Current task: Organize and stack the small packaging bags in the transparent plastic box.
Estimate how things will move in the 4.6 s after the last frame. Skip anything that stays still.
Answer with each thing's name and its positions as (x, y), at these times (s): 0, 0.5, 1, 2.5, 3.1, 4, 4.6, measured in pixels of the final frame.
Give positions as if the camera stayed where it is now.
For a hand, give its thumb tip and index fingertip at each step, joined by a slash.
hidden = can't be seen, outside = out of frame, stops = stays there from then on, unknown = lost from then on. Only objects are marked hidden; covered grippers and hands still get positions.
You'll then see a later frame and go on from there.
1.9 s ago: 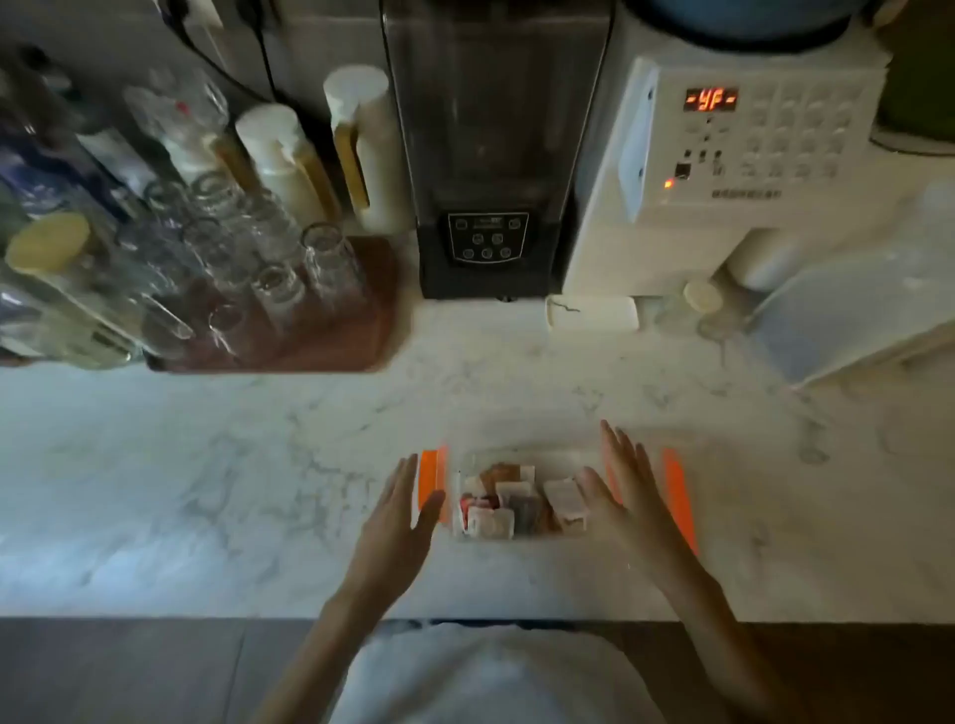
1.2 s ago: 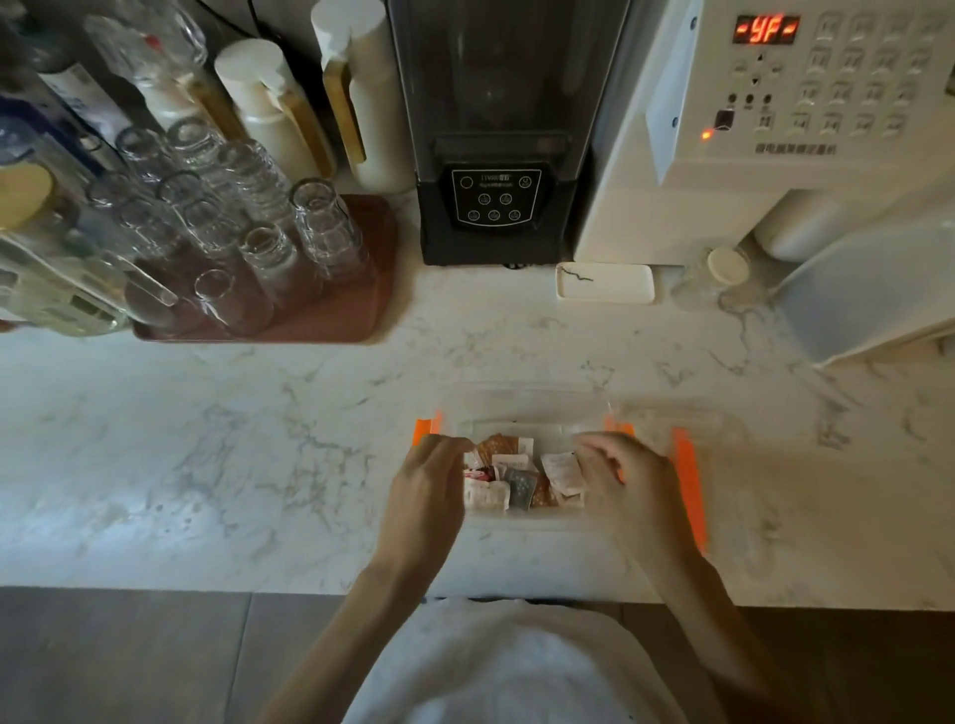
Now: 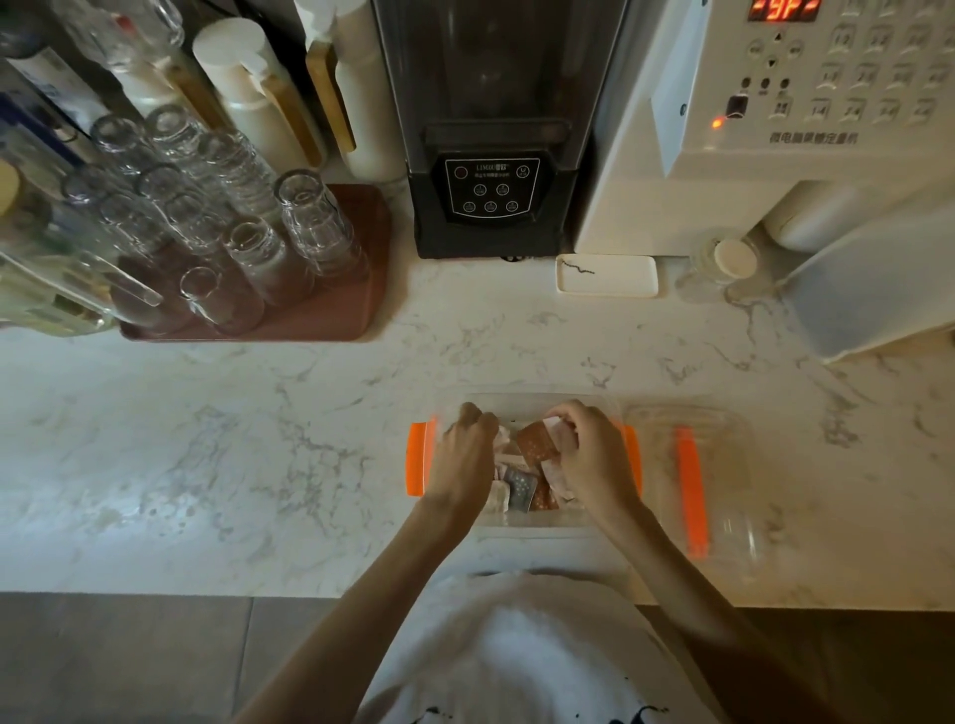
brown seasoning packet with white edge: (540, 440) (549, 450) (518, 458) (488, 469) (481, 464) hidden hidden
dark green seasoning packet: hidden hidden hidden (485, 436) (510, 427) (466, 443) (466, 444)
brown packet with white back: (494, 497) (494, 497) (494, 497) (494, 497) (494, 497) (494, 497) (521, 445)
left hand: (478, 433)/(490, 430) (486, 452)/(499, 426) (496, 464)/(516, 452) (494, 461)/(508, 458) (478, 459)/(483, 441) (452, 425)/(467, 412) (455, 427)/(466, 414)
right hand: (561, 426)/(551, 416) (569, 435)/(558, 422) (532, 433)/(525, 422) (527, 432)/(516, 442) (522, 436)/(530, 435) (475, 465)/(486, 453) (516, 441)/(519, 439)

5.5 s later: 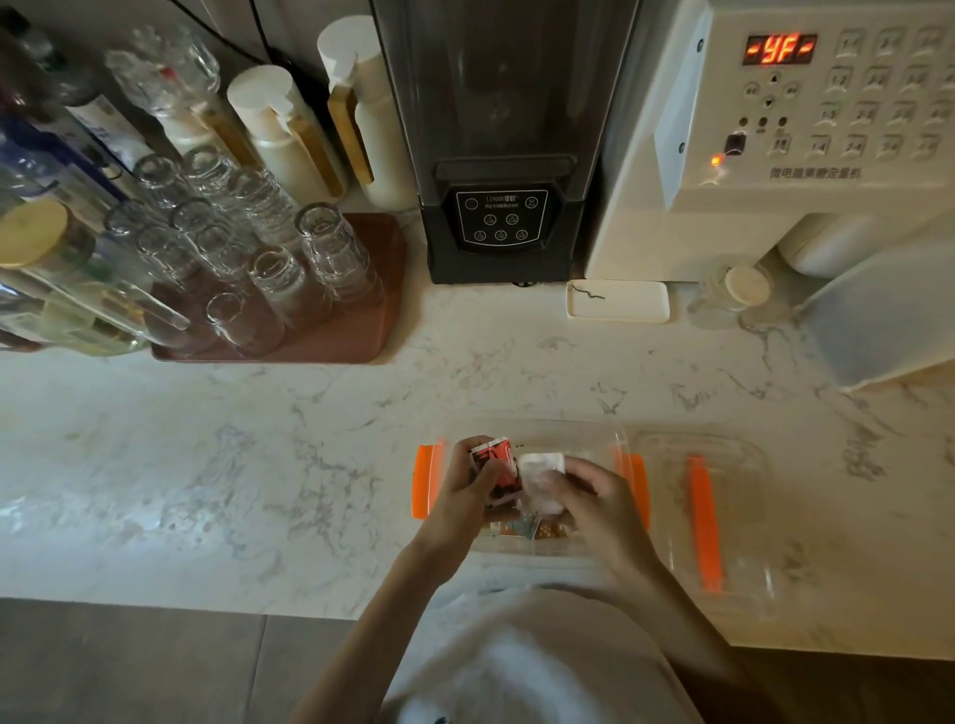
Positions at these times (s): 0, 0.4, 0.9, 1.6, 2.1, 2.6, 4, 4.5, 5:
brown packet with white back: (542, 481) (538, 488) (514, 477) (476, 478) (474, 479) hidden hidden hidden hidden
dark grey-green seasoning packet: (519, 525) (519, 525) (519, 525) (519, 525) (523, 464) (485, 476) hidden hidden hidden
left hand: (496, 461)/(503, 449) (499, 473)/(515, 451) (496, 458)/(509, 445) (478, 449)/(486, 432) (474, 450)/(480, 434) (493, 451)/(490, 432) (472, 448)/(479, 425) (467, 445)/(475, 423) (484, 455)/(491, 443)
right hand: (545, 473)/(536, 463) (558, 498)/(542, 486) (526, 490)/(521, 460) (521, 483)/(523, 476) (533, 465)/(532, 448) (516, 468)/(507, 447) (510, 457)/(504, 458) (481, 500)/(480, 486) (524, 486)/(529, 446)

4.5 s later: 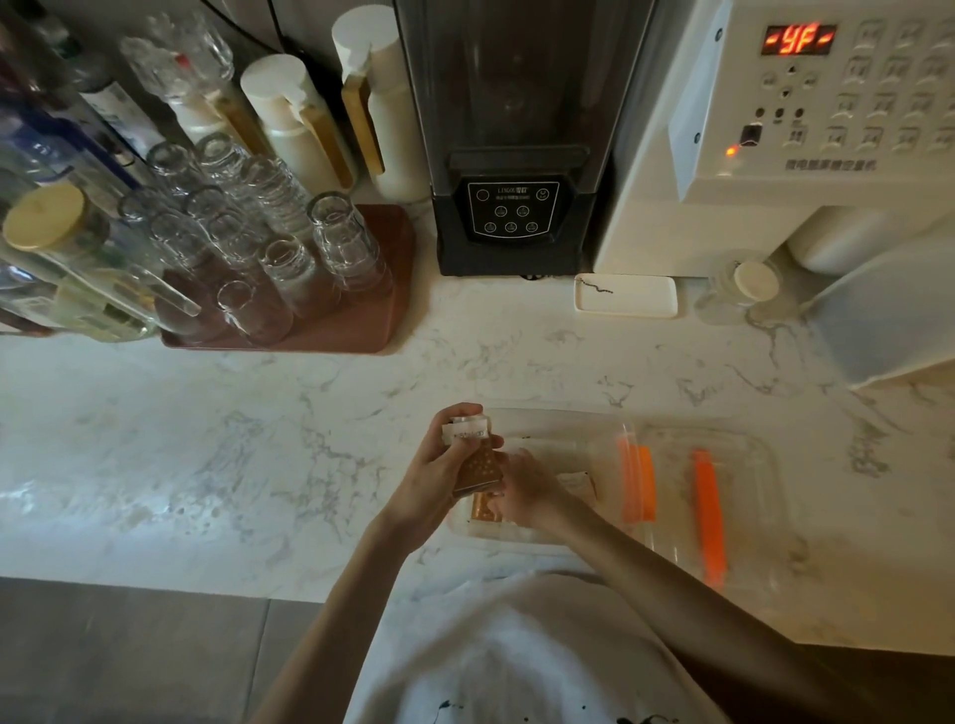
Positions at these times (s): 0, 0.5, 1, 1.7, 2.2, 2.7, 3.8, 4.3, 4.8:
stack of brown seasoning packets: (476, 457) (486, 471) (505, 466) (499, 450) (497, 451) (487, 449) (479, 451) stops
left hand: (477, 433)/(484, 412) (494, 443)/(500, 432) (513, 460)/(508, 437) (494, 478)/(506, 450) (499, 479)/(509, 454) (488, 494)/(510, 478) (501, 474)/(505, 458) (499, 473)/(500, 448) (498, 472)/(503, 456)
right hand: (488, 490)/(487, 476) (533, 474)/(538, 435) (519, 464)/(499, 443) (505, 454)/(492, 459) (505, 457)/(487, 455) (500, 460)/(495, 461) (486, 452)/(492, 448) (486, 448)/(481, 446) (480, 438)/(488, 442)

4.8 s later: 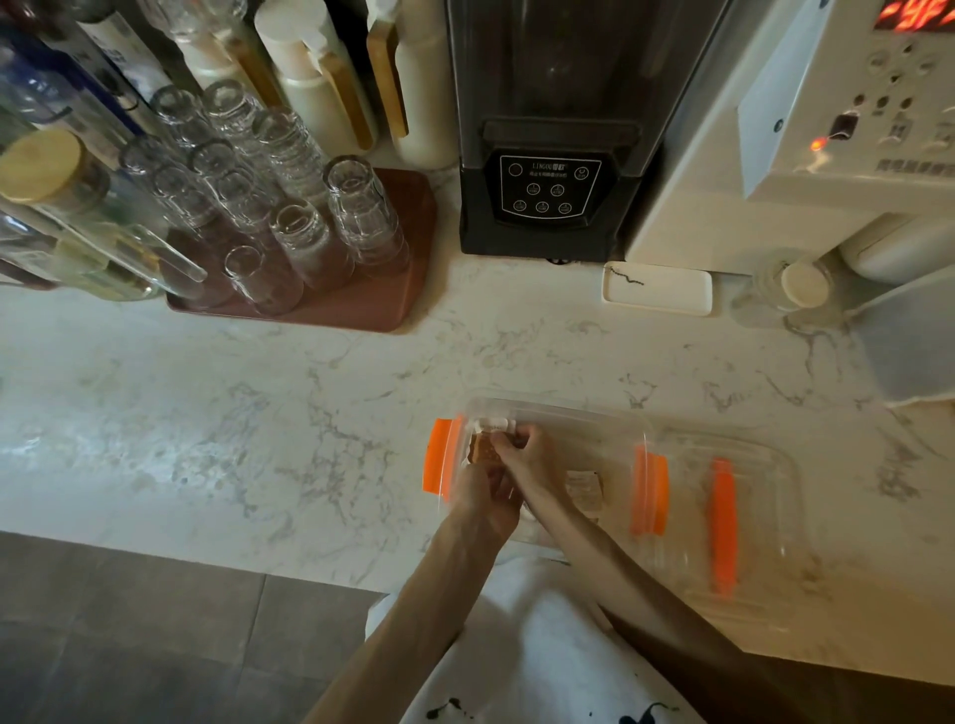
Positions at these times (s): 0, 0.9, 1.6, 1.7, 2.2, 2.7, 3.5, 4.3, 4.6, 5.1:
small stack of brown seasoning packets: hidden (525, 454) (537, 448) (539, 444) (558, 447) (543, 448) (543, 459) stops
bunch of brown and white seasoning packets: (580, 493) (580, 493) (580, 493) (580, 493) (580, 493) (580, 493) (558, 515) (547, 508) (555, 515) (561, 531)
left hand: (510, 470)/(517, 455) (514, 506)/(519, 483) (532, 479)/(543, 459) (528, 474)/(536, 451) (537, 477)/(551, 459) (514, 479)/(537, 478) (545, 487)/(543, 471) (528, 501)/(543, 507) (537, 505)/(543, 496) (523, 492)/(544, 507)
right hand: (493, 431)/(500, 434) (540, 461)/(556, 441) (528, 456)/(528, 462) (532, 455)/(528, 462) (546, 453)/(545, 459) (540, 455)/(549, 455) (558, 482)/(567, 461) (545, 490)/(549, 472) (546, 511)/(554, 487) (551, 540)/(546, 518)

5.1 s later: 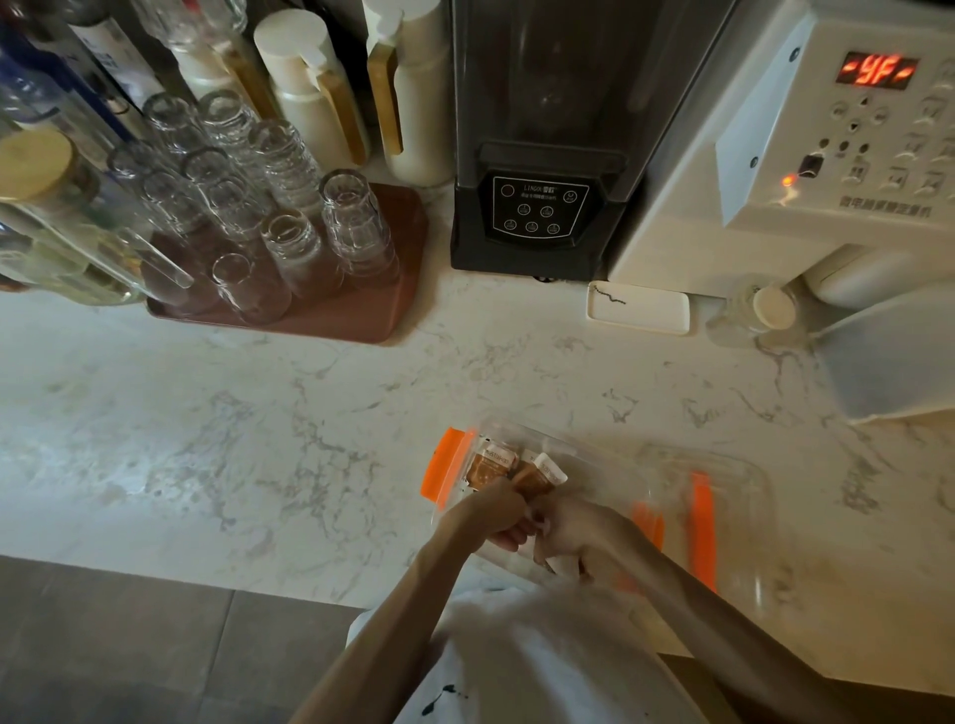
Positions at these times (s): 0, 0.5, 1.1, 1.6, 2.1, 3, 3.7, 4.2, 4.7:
bunch of brown and white seasoning packets: (552, 540) (569, 517) (569, 505) (555, 530) (548, 500) (546, 511) (556, 504) (547, 477) (539, 475)
left hand: (510, 504)/(531, 520) (507, 512)/(528, 512) (513, 492)/(526, 503) (562, 482)/(556, 468) (539, 463)/(564, 483) (539, 524)/(543, 510) (528, 523)/(547, 510) (538, 461)/(545, 463) (536, 468)/(534, 460)
right hand: (537, 552)/(532, 531) (572, 506)/(555, 492) (560, 490)/(562, 481) (548, 505)/(524, 488) (573, 477)/(572, 455) (553, 514)/(556, 509) (556, 482)/(549, 475) (553, 480)/(545, 481) (560, 476)/(546, 472)

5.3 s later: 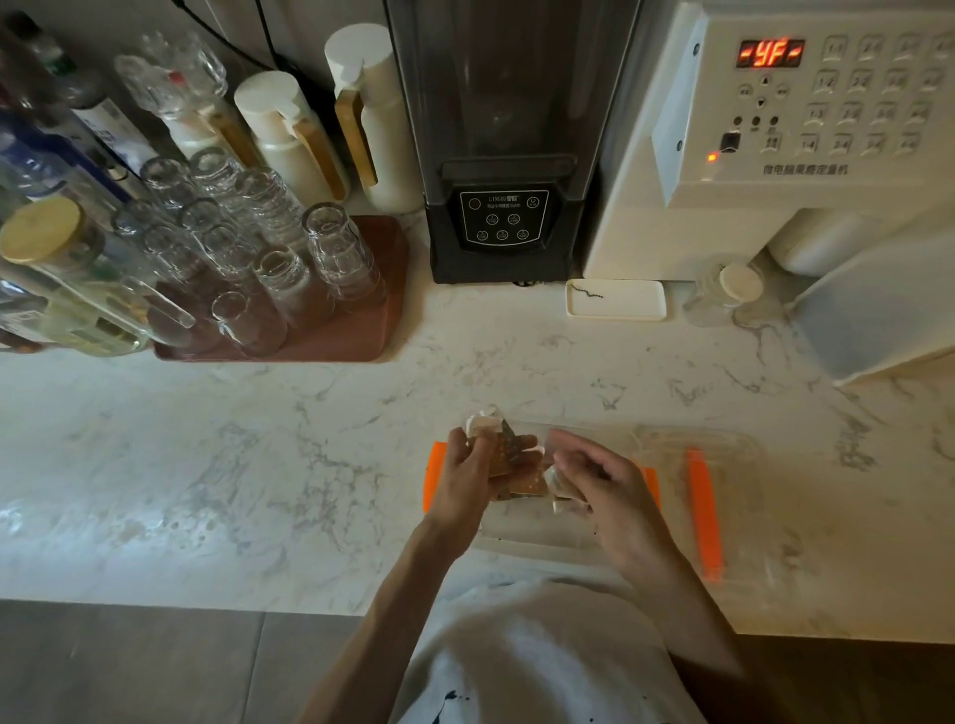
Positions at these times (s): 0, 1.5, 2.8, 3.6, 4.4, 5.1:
bunch of brown and white seasoning packets: (506, 458) (528, 465) (520, 470) (523, 483) (532, 481) (547, 528)
left hand: (495, 429)/(509, 432) (513, 427)/(544, 444) (529, 424)/(532, 438) (527, 439)/(530, 456) (510, 420)/(566, 467) (552, 468)/(589, 505)
right hand: (557, 455)/(551, 430) (541, 464)/(547, 452) (523, 466)/(518, 445) (561, 487)/(548, 443) (556, 495)/(545, 473) (562, 500)/(546, 472)

